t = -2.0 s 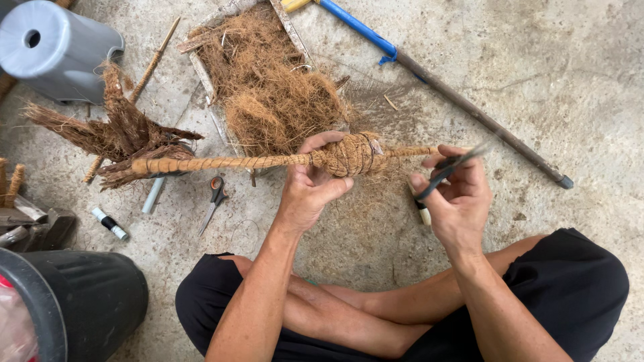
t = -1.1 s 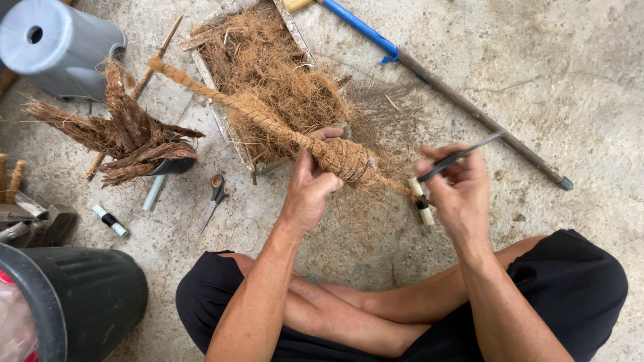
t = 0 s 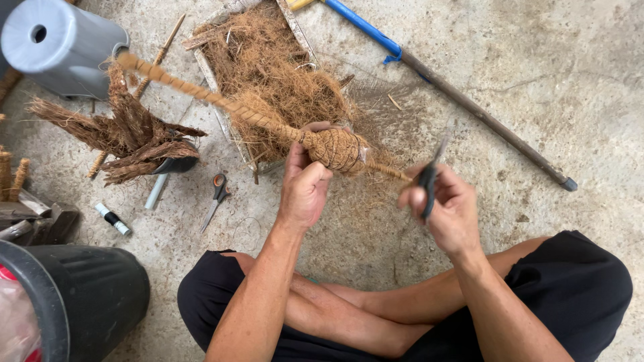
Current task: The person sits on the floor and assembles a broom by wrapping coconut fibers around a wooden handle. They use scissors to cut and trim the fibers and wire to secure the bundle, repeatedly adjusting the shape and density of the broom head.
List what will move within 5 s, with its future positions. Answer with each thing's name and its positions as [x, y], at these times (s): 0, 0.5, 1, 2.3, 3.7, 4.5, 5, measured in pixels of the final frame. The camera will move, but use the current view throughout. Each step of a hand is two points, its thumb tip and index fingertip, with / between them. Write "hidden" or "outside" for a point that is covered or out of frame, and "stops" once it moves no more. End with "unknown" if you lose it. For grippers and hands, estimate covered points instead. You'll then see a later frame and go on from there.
coconut-fiber-wrapped stick with bulb: [314, 143] [323, 152] [334, 160] [340, 165] [337, 168] [335, 169] [340, 176]
black-handled scissors: [432, 176] [387, 194] [395, 184] [395, 188] [396, 188] [395, 192] [398, 194]
left hand: [325, 173]/[324, 127] [336, 180]/[338, 133] [342, 188]/[352, 143] [351, 174]/[347, 159] [351, 181]/[345, 148] [350, 182]/[344, 152] [357, 192]/[355, 170]
right hand: [412, 188]/[408, 176] [379, 213]/[371, 204] [389, 201]/[379, 199] [390, 201]/[380, 201] [388, 207]/[380, 201] [394, 211]/[379, 204] [389, 213]/[381, 195]

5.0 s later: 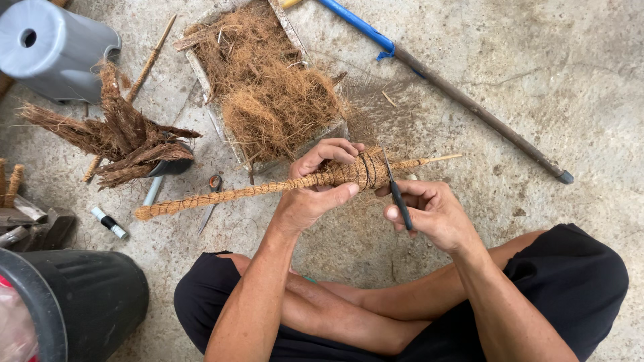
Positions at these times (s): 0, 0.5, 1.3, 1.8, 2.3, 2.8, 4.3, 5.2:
coconut-fiber-wrapped stick with bulb: [337, 175] [338, 180] [336, 180] [332, 177] [334, 181] [331, 178] [324, 180] [321, 180]
black-handled scissors: [395, 192] [396, 192] [395, 196] [400, 190] [387, 195] [387, 198] [382, 199] [381, 198]
left hand: [355, 190]/[352, 168] [355, 194]/[349, 179] [352, 190]/[345, 181] [341, 180]/[339, 176] [333, 172]/[339, 171] [329, 169]/[333, 169] [322, 169]/[328, 169] [320, 166]/[327, 166]
right hand: [387, 211]/[379, 193] [387, 212]/[381, 194] [387, 217]/[383, 197] [390, 212]/[387, 192] [378, 217]/[377, 204] [376, 221]/[376, 204] [375, 221]/[373, 206] [372, 220]/[371, 201]

